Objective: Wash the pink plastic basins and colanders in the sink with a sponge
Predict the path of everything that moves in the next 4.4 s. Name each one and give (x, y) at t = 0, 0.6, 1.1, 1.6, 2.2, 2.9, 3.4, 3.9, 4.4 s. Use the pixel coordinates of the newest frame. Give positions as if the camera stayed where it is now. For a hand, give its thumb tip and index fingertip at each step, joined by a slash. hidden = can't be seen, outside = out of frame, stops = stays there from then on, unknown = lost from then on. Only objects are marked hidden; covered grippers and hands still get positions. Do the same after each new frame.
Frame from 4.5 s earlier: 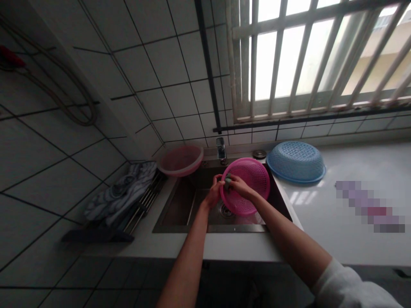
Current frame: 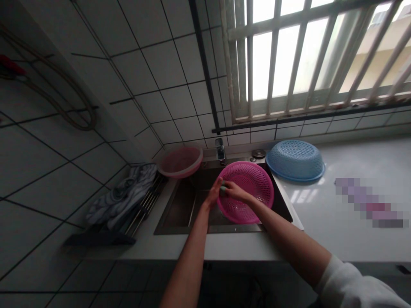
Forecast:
green sponge: (223, 189) (229, 179) (232, 176) (227, 182) (222, 188) (227, 181) (221, 192) (221, 193) (224, 189)
right hand: (224, 189)/(221, 188) (232, 180)/(231, 177) (234, 175)/(232, 174) (227, 183)/(225, 181) (224, 189)/(221, 187) (227, 181)/(227, 181) (222, 192)/(219, 191) (222, 194)/(219, 193) (224, 186)/(223, 186)

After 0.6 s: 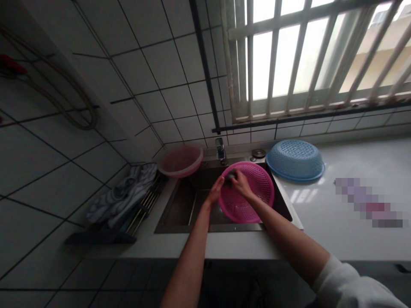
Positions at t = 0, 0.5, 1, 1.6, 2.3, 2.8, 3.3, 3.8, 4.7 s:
green sponge: (229, 179) (232, 176) (228, 181) (222, 188) (227, 181) (221, 192) (221, 192) (224, 188) (229, 181)
right hand: (232, 180)/(231, 177) (234, 175)/(233, 173) (228, 183)/(225, 181) (224, 188)/(221, 187) (227, 181)/(227, 181) (222, 192)/(219, 191) (222, 194)/(219, 192) (225, 186)/(223, 186) (230, 180)/(228, 178)

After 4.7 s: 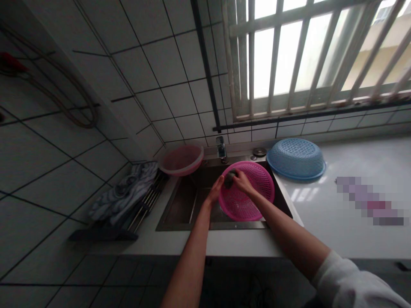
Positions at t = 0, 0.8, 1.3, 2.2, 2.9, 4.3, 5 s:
green sponge: (229, 180) (228, 186) (230, 179) (228, 179) (226, 181) (225, 192) (233, 177)
right hand: (231, 179)/(229, 176) (228, 184)/(226, 182) (230, 177)/(229, 177) (230, 177)/(228, 176) (226, 185)/(223, 183) (227, 191)/(223, 190) (231, 176)/(231, 175)

